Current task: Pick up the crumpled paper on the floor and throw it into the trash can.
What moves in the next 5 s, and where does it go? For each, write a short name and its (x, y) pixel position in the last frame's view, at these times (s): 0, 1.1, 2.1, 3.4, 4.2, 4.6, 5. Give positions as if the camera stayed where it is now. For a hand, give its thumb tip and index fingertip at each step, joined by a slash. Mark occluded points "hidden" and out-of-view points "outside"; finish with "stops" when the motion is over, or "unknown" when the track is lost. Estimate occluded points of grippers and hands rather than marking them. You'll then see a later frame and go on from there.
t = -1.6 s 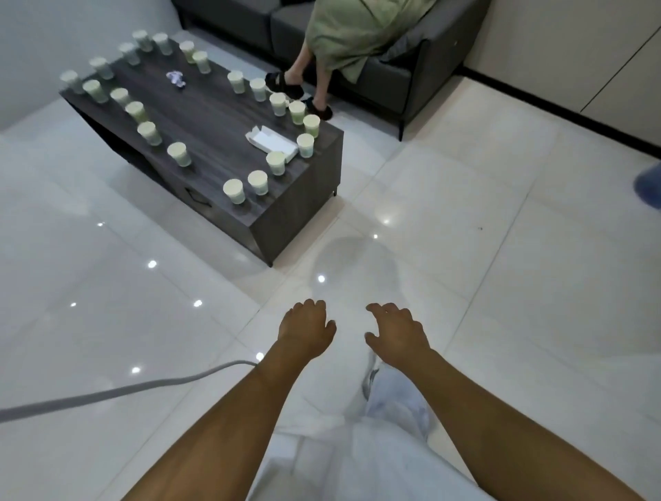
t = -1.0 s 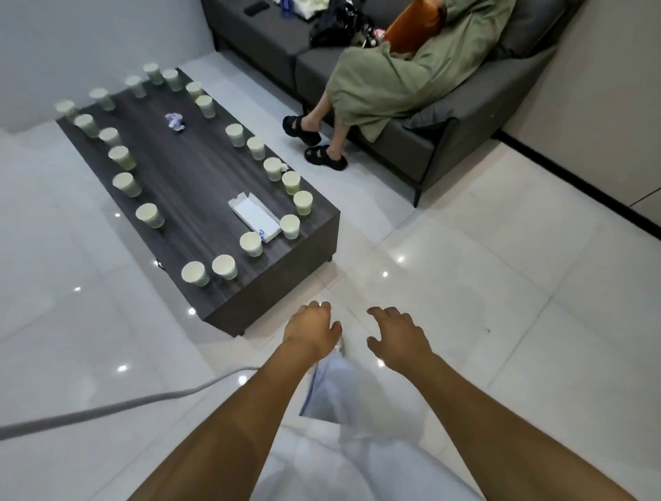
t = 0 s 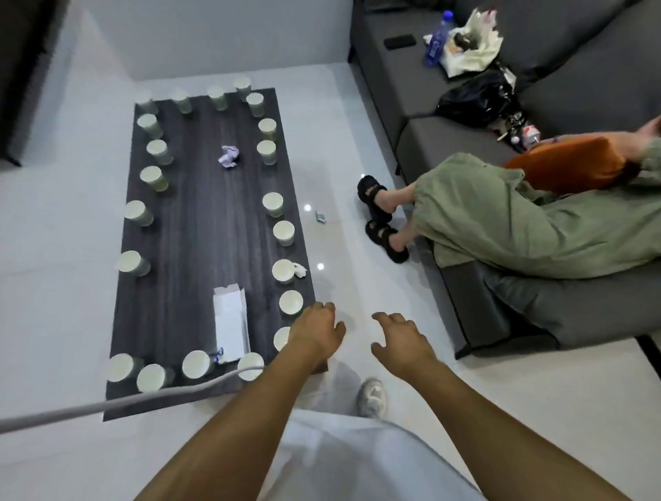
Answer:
crumpled blue and white paper scrap: (320, 217) (320, 217) (320, 217) (313, 151) (226, 187) (226, 197) (225, 201)
crumpled lilac paper ball: (228, 156) (228, 156) (228, 156) (228, 156) (228, 156) (227, 159) (233, 171)
left hand: (341, 318)/(330, 313) (327, 150)/(320, 157) (318, 213)/(312, 213) (316, 131)/(312, 131) (226, 172)/(207, 168) (223, 182)/(207, 180) (222, 188)/(205, 187)
right hand: (374, 339)/(375, 309) (350, 147)/(344, 141) (321, 217)/(316, 207) (316, 142)/(303, 125) (245, 153)/(234, 139) (226, 155)/(219, 142) (228, 167)/(228, 163)

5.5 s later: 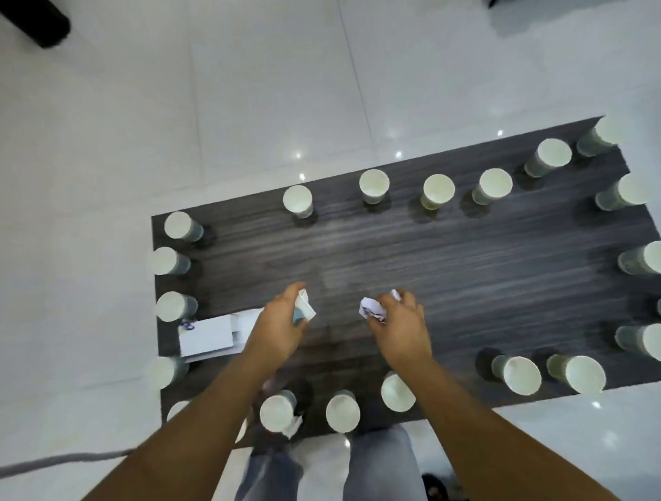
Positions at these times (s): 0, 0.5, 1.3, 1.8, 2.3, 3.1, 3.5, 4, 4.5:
crumpled blue and white paper scrap: (304, 307) (41, 420) outside outside outside outside outside outside outside
crumpled lilac paper ball: (375, 307) (133, 393) outside outside outside outside outside outside outside
left hand: (306, 320)/(305, 283) (35, 439)/(27, 392) outside outside outside outside outside outside outside
right hand: (371, 309)/(375, 300) (105, 409)/(121, 386) outside outside outside outside outside outside outside

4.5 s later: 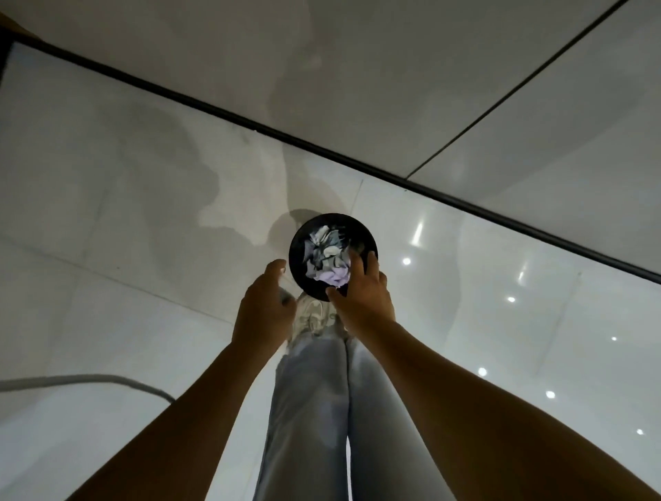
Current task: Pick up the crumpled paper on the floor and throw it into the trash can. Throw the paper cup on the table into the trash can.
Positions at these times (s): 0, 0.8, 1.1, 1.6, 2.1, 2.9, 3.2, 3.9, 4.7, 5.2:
left hand: (293, 295)/(283, 260) (380, 275)/(375, 250) (459, 361)/(440, 322) outside outside outside outside outside outside outside
right hand: (328, 284)/(352, 248) (408, 309)/(432, 276) (487, 417)/(532, 379) outside outside outside outside outside outside outside

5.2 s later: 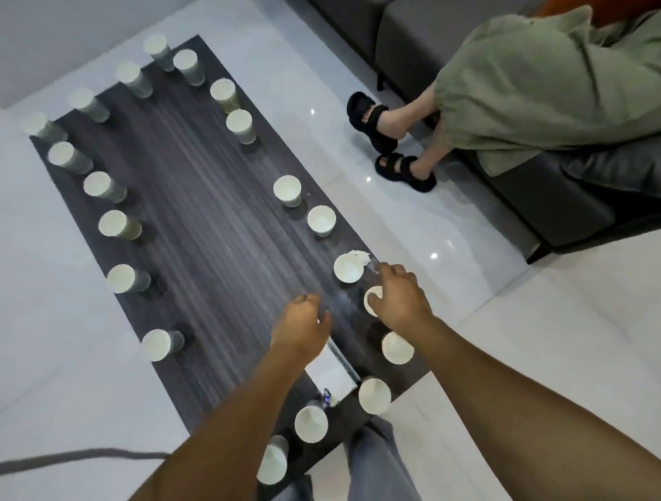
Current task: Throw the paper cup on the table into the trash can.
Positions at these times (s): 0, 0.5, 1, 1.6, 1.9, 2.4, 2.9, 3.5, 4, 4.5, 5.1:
small crumpled white tissue: (359, 257) (361, 254) (370, 249) (298, 308) (269, 353) (240, 406) (218, 414) outside outside outside hidden
flat white cardboard box: (330, 372) (330, 372) (330, 372) (330, 372) (330, 372) (312, 350) (285, 358) outside outside outside hidden
left hand: (323, 308)/(317, 312) (326, 291)/(323, 285) (326, 299)/(324, 292) (306, 310)/(300, 298) (278, 355)/(272, 344) (245, 405)/(241, 394) (224, 415)/(220, 403) outside outside outside unknown
right hand: (372, 290)/(377, 265) (367, 266)/(356, 245) (373, 250)/(362, 240) (305, 314)/(292, 287) (283, 357)/(277, 327) (296, 366)/(309, 319) (274, 369)/(274, 329) outside outside outside unknown

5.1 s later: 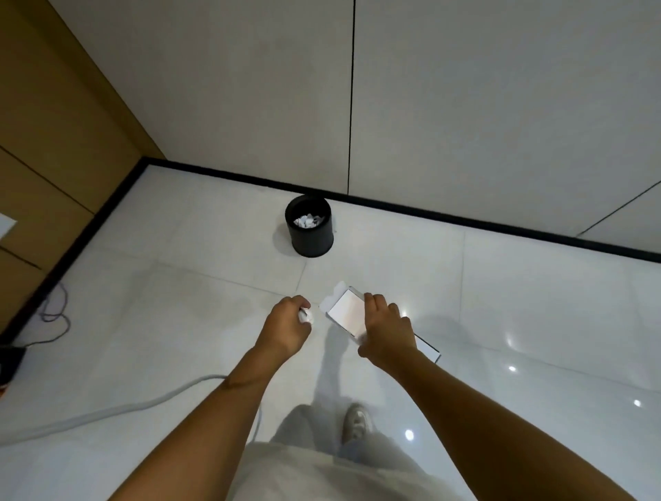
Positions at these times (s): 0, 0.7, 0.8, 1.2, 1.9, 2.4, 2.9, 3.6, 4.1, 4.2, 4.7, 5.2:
small crumpled white tissue: (305, 315) (284, 174) (286, 167) (299, 162) (300, 203) hidden hidden hidden hidden hidden hidden hidden
flat white cardboard box: (376, 331) (327, 162) (328, 151) (328, 138) (316, 183) (304, 198) (299, 203) (294, 192) (294, 192) (294, 192) hidden hidden
left hand: (303, 321)/(306, 307) (282, 172)/(285, 166) (284, 164)/(286, 160) (297, 160)/(296, 158) (307, 206)/(303, 206) (286, 207)/(285, 209) (285, 215)/(284, 217) (284, 206)/(282, 209) (274, 176)/(270, 181) (270, 169)/(266, 176) (260, 169)/(250, 183) (349, 287)/(343, 312)
right hand: (361, 347)/(368, 295) (317, 188)/(330, 160) (320, 177)/(332, 150) (325, 162)/(329, 142) (318, 203)/(322, 188) (306, 217)/(309, 201) (306, 223)/(308, 208) (300, 211)/(300, 203) (288, 174)/(278, 168) (288, 170)/(274, 164) (269, 159)/(252, 163) (335, 256)/(317, 273)

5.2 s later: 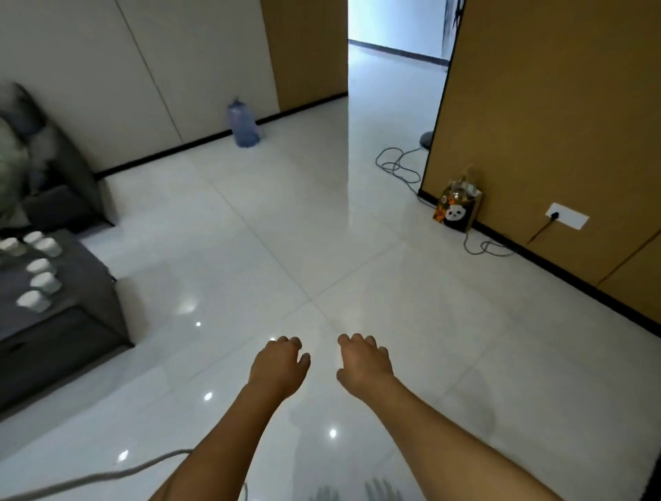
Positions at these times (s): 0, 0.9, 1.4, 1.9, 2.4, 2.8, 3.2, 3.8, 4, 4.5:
paper cup: hidden outside outside outside outside outside outside outside (3, 310) (7, 312)
left hand: (307, 348)/(299, 339) (22, 349)/(22, 349) outside outside outside outside outside outside (6, 304)/(5, 300) (7, 311)/(10, 300)
right hand: (346, 365)/(342, 342) (74, 341)/(73, 325) (9, 298)/(4, 289) outside outside (15, 305)/(18, 292) (17, 305)/(21, 296) (23, 303)/(27, 294) stops

